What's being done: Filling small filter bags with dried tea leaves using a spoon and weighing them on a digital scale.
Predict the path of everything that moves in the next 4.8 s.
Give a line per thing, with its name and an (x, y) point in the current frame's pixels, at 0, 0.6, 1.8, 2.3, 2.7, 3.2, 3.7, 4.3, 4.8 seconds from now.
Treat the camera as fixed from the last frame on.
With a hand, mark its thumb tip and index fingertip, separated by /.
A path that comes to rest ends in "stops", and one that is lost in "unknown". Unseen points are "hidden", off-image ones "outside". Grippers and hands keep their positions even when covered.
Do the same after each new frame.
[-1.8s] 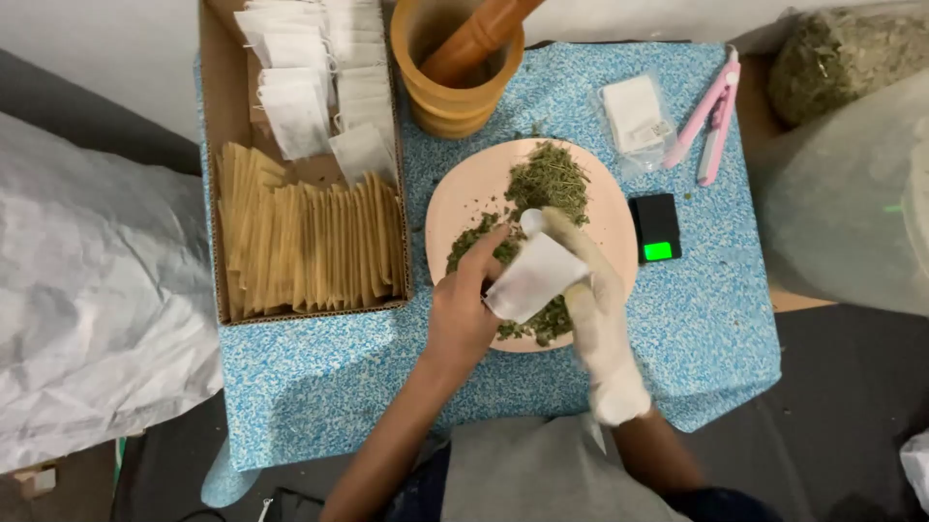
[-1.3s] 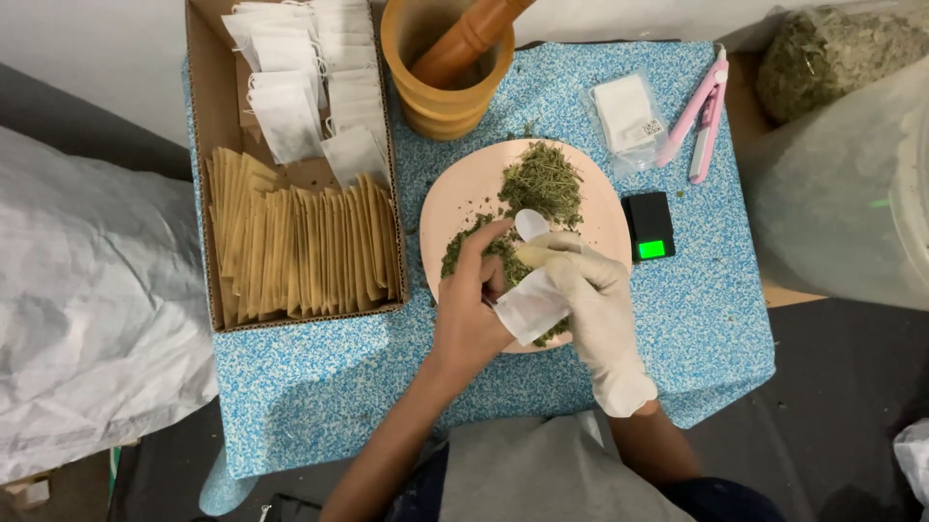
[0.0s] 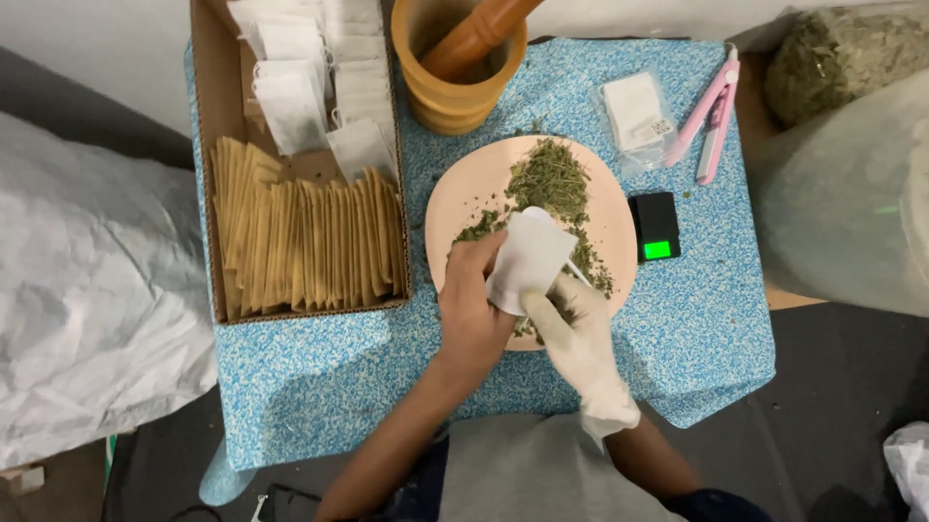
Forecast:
white drawstring filter bag: (530, 261) (538, 255) (530, 329) (526, 312) (525, 306) (536, 316) (527, 321) (520, 301) (532, 280)
left hand: (506, 263)/(504, 227) (540, 286)/(514, 218) (539, 380)/(570, 287) (531, 359)/(551, 268) (526, 315)/(548, 283) (541, 351)/(556, 282) (547, 357)/(560, 289) (550, 347)/(542, 251) (569, 341)/(547, 246)
right hand: (534, 300)/(524, 306) (531, 291)/(540, 330) (542, 311)/(586, 320) (529, 288)/(580, 310) (545, 267)/(569, 309) (579, 266)/(592, 306) (588, 267)/(605, 309) (639, 269)/(595, 230) (536, 294)/(538, 296)

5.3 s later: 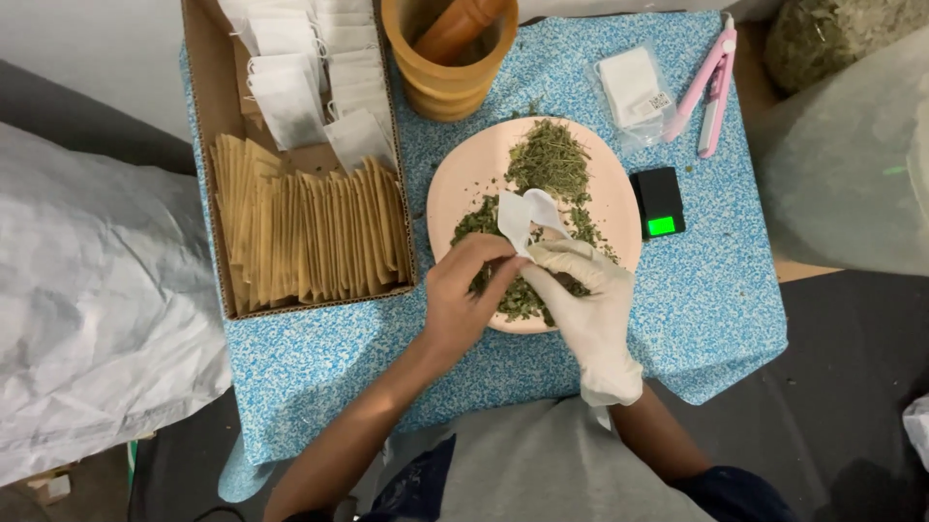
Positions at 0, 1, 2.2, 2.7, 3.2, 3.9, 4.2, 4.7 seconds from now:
white drawstring filter bag: (514, 223) (548, 268) (515, 271) (526, 270) (517, 277) (561, 256) (561, 265) (547, 263)
left hand: (524, 254)/(522, 257) (531, 277)/(539, 263) (522, 265)/(498, 242) (523, 278)/(507, 224) (518, 281)/(508, 224) (544, 290)/(530, 214) (558, 297)/(548, 223) (555, 286)/(541, 225)
right hand: (519, 260)/(530, 255) (578, 249)/(567, 253) (508, 308)/(524, 281) (509, 296)/(524, 270) (510, 308)/(517, 284) (528, 282)/(567, 243) (532, 294)/(574, 255) (540, 306)/(577, 241)

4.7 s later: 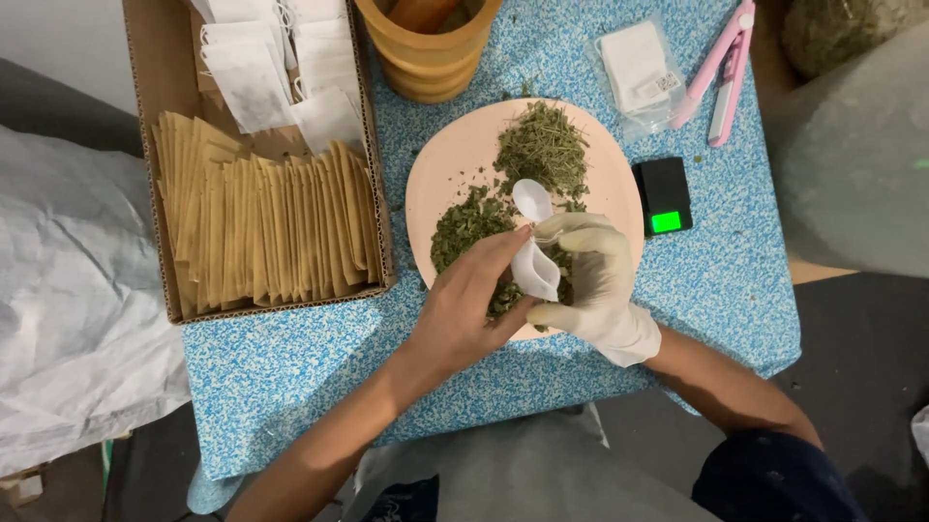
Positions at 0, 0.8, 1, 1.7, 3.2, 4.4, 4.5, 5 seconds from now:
white drawstring filter bag: (534, 270) (509, 259) (508, 256) (507, 256) (513, 252) (496, 243) (491, 241) (498, 231)
left hand: (543, 296)/(527, 228) (510, 263)/(534, 222) (513, 261)/(524, 213) (520, 274)/(531, 222) (526, 266)/(519, 219) (511, 253)/(525, 223) (507, 247)/(519, 216) (515, 251)/(526, 215)
right hand: (525, 319)/(568, 245) (533, 306)/(523, 264) (535, 294)/(525, 258) (540, 297)/(524, 264) (573, 306)/(531, 253) (509, 276)/(512, 254) (514, 276)/(513, 258) (550, 293)/(512, 248)

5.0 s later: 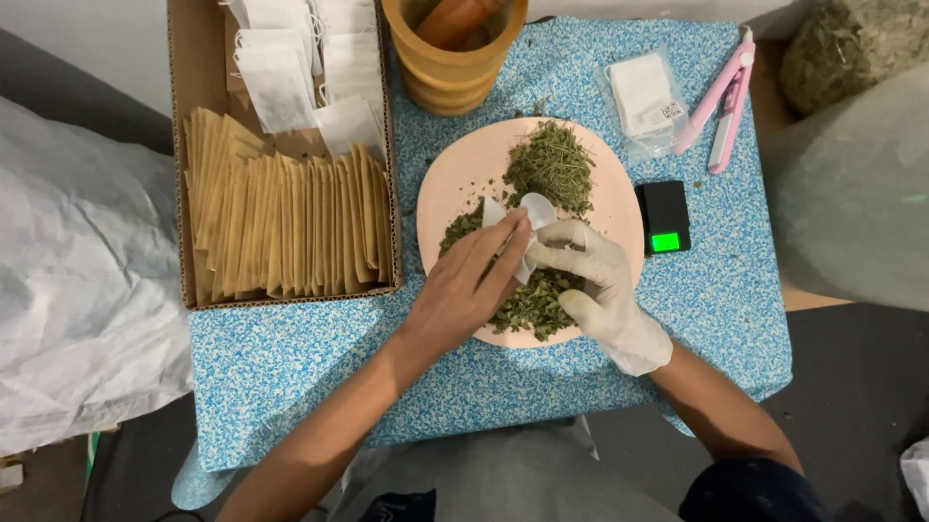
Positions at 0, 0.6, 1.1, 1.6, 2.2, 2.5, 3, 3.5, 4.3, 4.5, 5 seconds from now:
white drawstring filter bag: (508, 239) (508, 238) (509, 251) (517, 241) (524, 267) (517, 275) (541, 271) (531, 284) (535, 245) (519, 248) (515, 260)
small white plastic spoon: (539, 212) (539, 212) (539, 212) (539, 212) (539, 212) (539, 212) (539, 212) (539, 212) (552, 221) (589, 218) (602, 283)
left hand: (522, 260)/(536, 225) (519, 262)/(503, 243) (500, 254)/(510, 237) (506, 255)/(505, 254) (508, 277)/(523, 238) (523, 275)/(528, 249) (546, 345)/(541, 232) (547, 311)/(541, 241) (540, 268)/(538, 191) (527, 267)/(520, 190) (526, 286)/(523, 222)
right hand: (556, 299)/(520, 256) (542, 347)/(517, 252) (511, 330)/(501, 259) (561, 249)/(567, 177) (544, 249)/(542, 224) (537, 261)/(533, 238) (559, 240)/(553, 225) (549, 246)/(529, 220) (573, 246)/(585, 236) (618, 245)/(624, 233) (630, 288)/(631, 281)

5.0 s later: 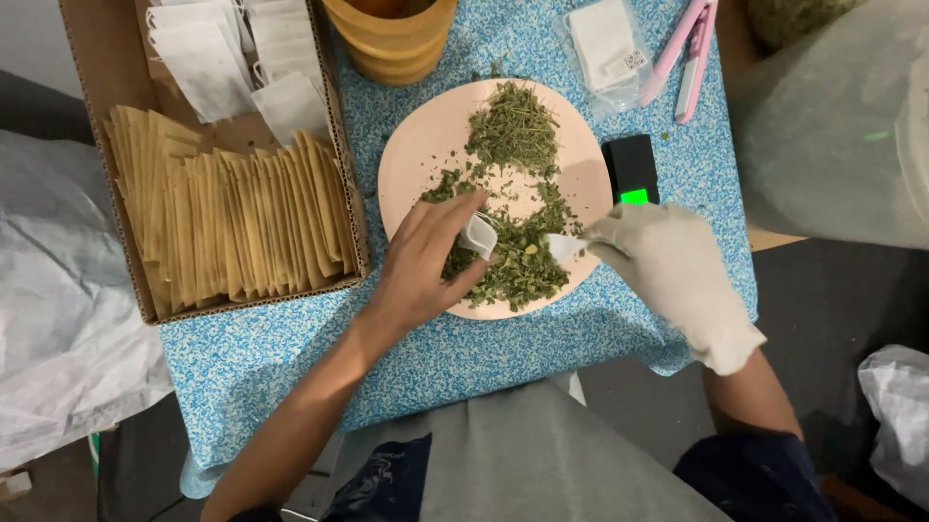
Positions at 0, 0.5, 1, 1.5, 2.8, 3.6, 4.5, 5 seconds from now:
small white plastic spoon: (568, 248) (549, 226) (553, 228) (518, 224) (493, 236) (503, 249) (546, 218) (539, 206)
left hand: (492, 259)/(482, 196) (487, 245)/(482, 191) (486, 248)/(477, 190) (491, 255)/(479, 194) (496, 264)/(479, 202) (499, 267)/(483, 216) (486, 252)/(455, 183) (479, 249)/(450, 182)
right hand: (595, 250)/(596, 243) (572, 231)/(578, 225) (583, 235)/(584, 214) (562, 227)/(565, 215) (574, 216)/(567, 257) (606, 230)/(594, 277) (575, 226)/(577, 224) (571, 209)/(573, 207)

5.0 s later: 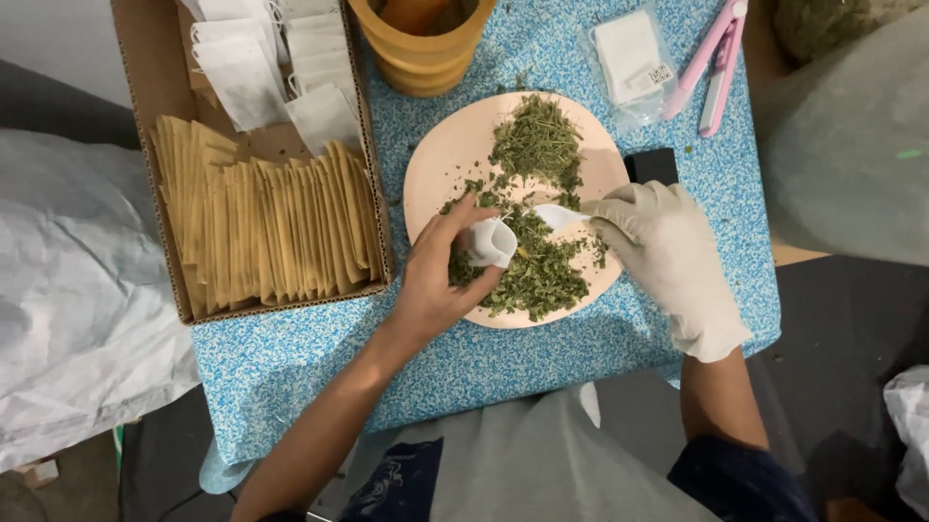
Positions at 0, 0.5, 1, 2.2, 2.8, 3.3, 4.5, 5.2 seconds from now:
white drawstring filter bag: (489, 242) (486, 239) (485, 246) (476, 245) (484, 236) (475, 227) (479, 240) (478, 246)
small white plastic spoon: (559, 218) (570, 220) (536, 230) (515, 232) (607, 204) (549, 224) (544, 219) (528, 231)
left hand: (499, 260)/(473, 194) (500, 262)/(471, 190) (501, 268)/(469, 192) (497, 268)/(478, 204) (499, 259)/(456, 188) (490, 246)/(450, 180) (497, 257)/(459, 183) (499, 267)/(465, 194)
right hand: (591, 222)/(593, 220) (617, 228)/(607, 209) (592, 229)/(574, 218) (584, 211)/(595, 247) (647, 209)/(645, 197) (583, 227)/(588, 235) (590, 216)/(594, 215) (607, 199)/(570, 202)

